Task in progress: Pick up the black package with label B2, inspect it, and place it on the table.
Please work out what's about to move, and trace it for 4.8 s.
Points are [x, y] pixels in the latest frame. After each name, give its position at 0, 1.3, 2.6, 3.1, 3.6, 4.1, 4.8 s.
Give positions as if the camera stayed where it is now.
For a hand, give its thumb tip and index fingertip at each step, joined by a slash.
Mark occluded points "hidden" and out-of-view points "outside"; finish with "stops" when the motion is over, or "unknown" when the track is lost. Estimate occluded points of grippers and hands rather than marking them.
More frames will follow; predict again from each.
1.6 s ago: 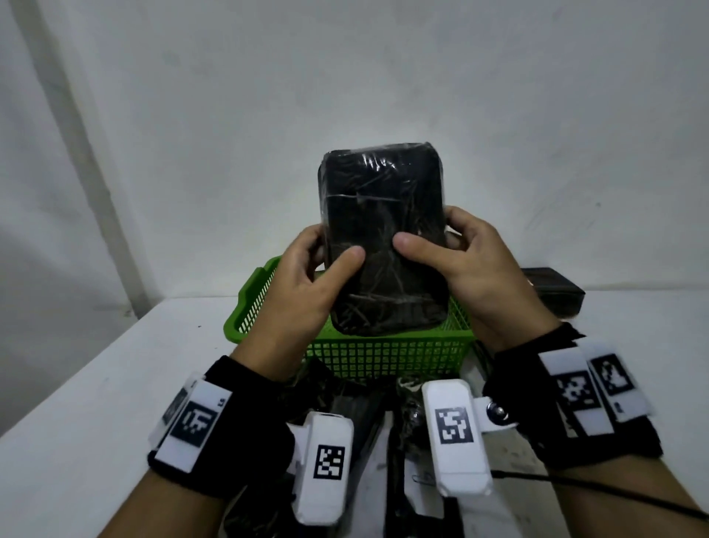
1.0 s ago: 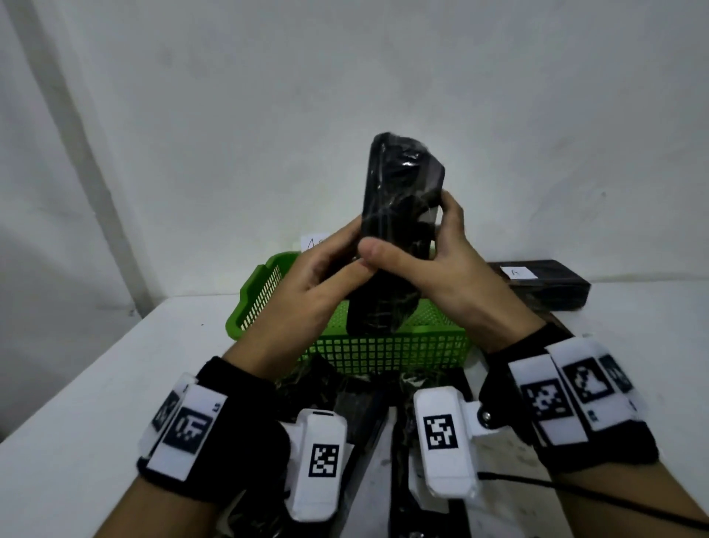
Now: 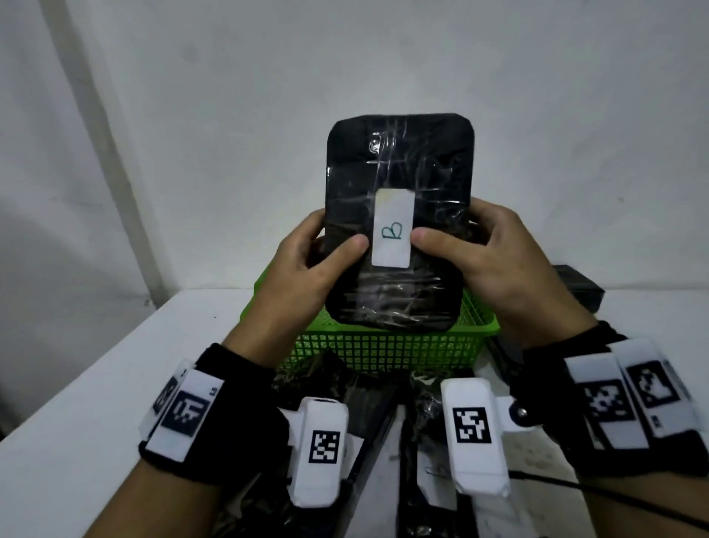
black rounded package with label B: [399, 222] [398, 224] [401, 226] [382, 216] [383, 196] [399, 236] [386, 211]
left hand: [360, 239]/[362, 215] [360, 227]/[351, 207] [379, 253]/[358, 190] [372, 220]/[349, 213] [354, 221]/[319, 188] [385, 273]/[342, 202] [366, 234]/[358, 178]
right hand: [412, 232]/[412, 211] [405, 230]/[413, 196] [406, 251]/[428, 198] [408, 207]/[410, 202] [407, 245]/[418, 162] [412, 232]/[417, 211] [423, 220]/[417, 167]

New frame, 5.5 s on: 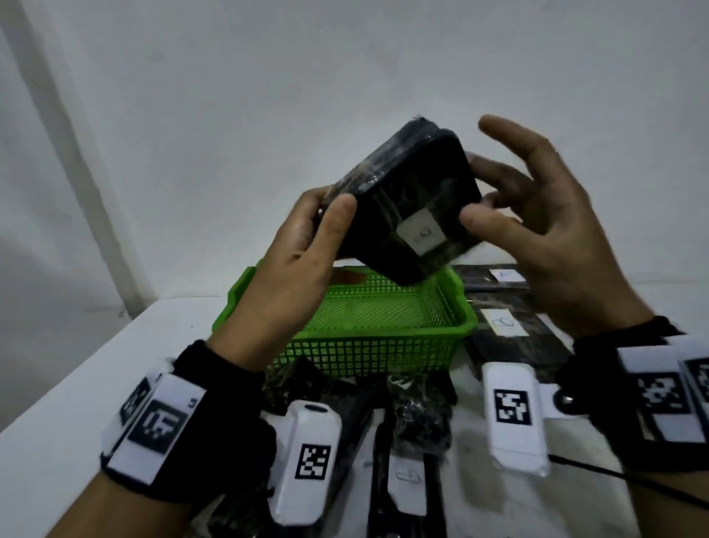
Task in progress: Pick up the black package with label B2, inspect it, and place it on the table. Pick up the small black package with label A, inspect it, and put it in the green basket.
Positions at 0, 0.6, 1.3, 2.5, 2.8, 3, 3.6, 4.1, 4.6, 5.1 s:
black rounded package with label B: [404, 202] [633, 300] [590, 340] [590, 351] stops
small black package with label A: hidden hidden outside outside [401, 375] [363, 266] [311, 236] [331, 235] [352, 240] [347, 227]
left hand: [350, 199]/[367, 203] [619, 317]/[594, 316] [582, 353]/[565, 360] outside/[446, 471] [377, 336]/[399, 346] [332, 273]/[306, 246] [267, 247]/[271, 210] [288, 251]/[288, 209] [306, 253]/[310, 214] [301, 256]/[303, 217]
right hand: [465, 211]/[480, 131] [676, 285]/[667, 299] [592, 337]/[607, 318] outside [431, 440]/[416, 385] [341, 319]/[362, 286] [290, 238]/[304, 222] [315, 236]/[336, 212] [331, 240]/[343, 221] [345, 235]/[358, 217]

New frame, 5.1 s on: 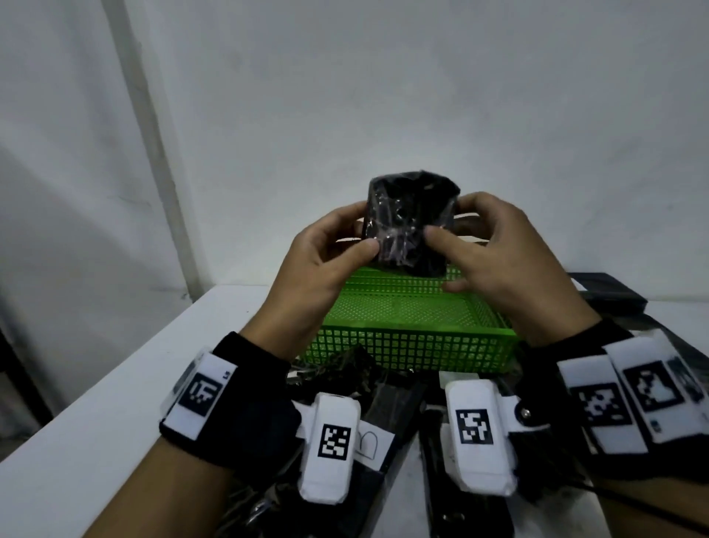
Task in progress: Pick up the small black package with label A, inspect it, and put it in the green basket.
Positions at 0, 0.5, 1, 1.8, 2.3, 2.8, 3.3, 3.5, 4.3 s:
small black package with label A: [410, 222] [422, 229] [404, 242] [409, 232] [427, 227] [422, 225] [425, 233] [419, 241] [403, 236]
left hand: [375, 244]/[376, 207] [376, 246]/[395, 208] [392, 254]/[385, 203] [388, 255]/[384, 216] [393, 245]/[393, 207] [393, 237]/[395, 218] [394, 244]/[403, 219] [385, 207]/[402, 232] [382, 214]/[376, 206]
right hand: [419, 225]/[430, 209] [420, 237]/[427, 211] [401, 236]/[423, 191] [431, 214]/[435, 218] [414, 224]/[422, 216] [420, 223]/[424, 207] [421, 237]/[428, 209] [422, 251]/[426, 208] [422, 262]/[438, 190]

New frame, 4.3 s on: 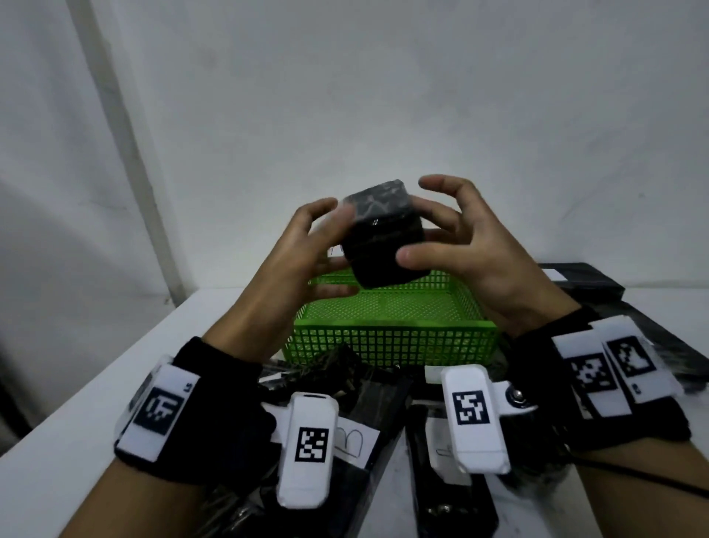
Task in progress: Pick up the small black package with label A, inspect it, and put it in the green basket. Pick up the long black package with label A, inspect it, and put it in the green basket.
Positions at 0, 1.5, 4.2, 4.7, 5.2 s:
small black package with label A: [383, 233] [389, 241] hidden [441, 281] [441, 283]
left hand: [356, 211]/[353, 203] [368, 242]/[354, 224] [436, 313]/[410, 343] [425, 308]/[413, 330] [330, 309]/[320, 323]
right hand: [398, 258]/[414, 186] [384, 242]/[391, 210] unknown

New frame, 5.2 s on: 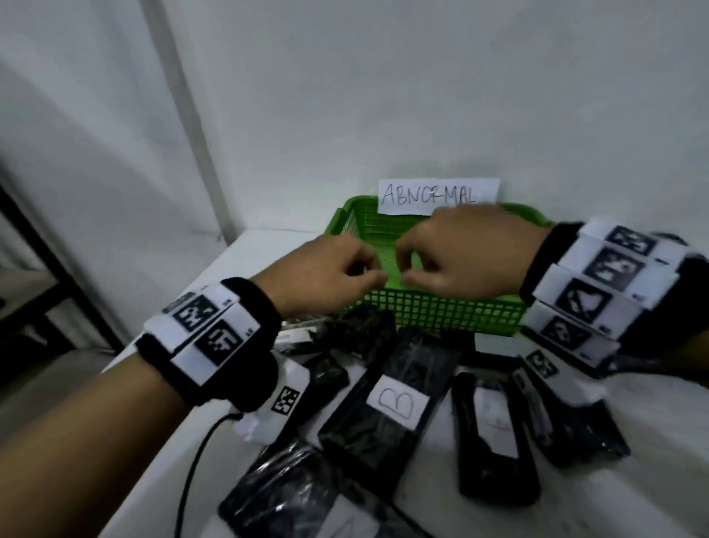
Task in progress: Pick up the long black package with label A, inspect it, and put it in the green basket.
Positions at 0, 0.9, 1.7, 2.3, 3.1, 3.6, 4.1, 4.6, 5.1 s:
long black package with red label A: [321, 512] outside [470, 176] [487, 194] [481, 196] [501, 185] [480, 215] [487, 214] [477, 217]
left hand: [390, 276]/[379, 289] [277, 519]/[251, 442] [403, 159]/[390, 127] [440, 202]/[401, 156] [427, 183]/[396, 182] [431, 169]/[406, 161] [434, 211]/[386, 166] [433, 196]/[417, 182] [445, 216]/[411, 197]
right hand: [393, 279]/[398, 274] [324, 435]/[314, 394] [514, 196]/[537, 158] [532, 213]/[538, 164] [513, 194]/[537, 175] [539, 176]/[576, 157] [510, 209]/[558, 154] [520, 211]/[581, 148] [500, 206]/[516, 185]

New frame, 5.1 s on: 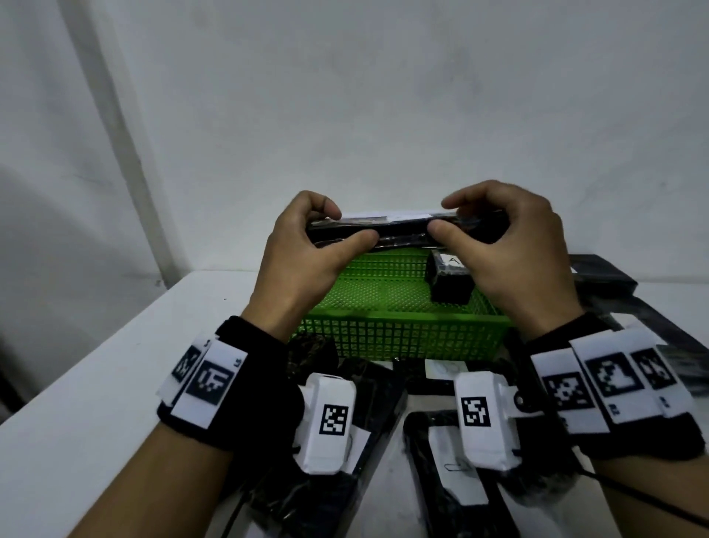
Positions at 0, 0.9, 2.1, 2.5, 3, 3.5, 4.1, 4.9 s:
long black package with red label A: [404, 231] [410, 219] [448, 242] [414, 252] [392, 209] [443, 195] [415, 194] [395, 217]
left hand: [376, 233]/[342, 217] [360, 233]/[336, 208] [384, 248]/[414, 254] [393, 206]/[432, 239] [397, 222]/[406, 226] [416, 273]/[413, 228] [370, 178]/[412, 190] [388, 196]/[411, 210]
right hand: [427, 221]/[440, 201] [445, 216]/[482, 157] [497, 171]/[524, 159] [394, 283]/[414, 177] [378, 287]/[394, 163] [414, 222]/[455, 162] [406, 253]/[427, 148] [381, 262]/[387, 188]

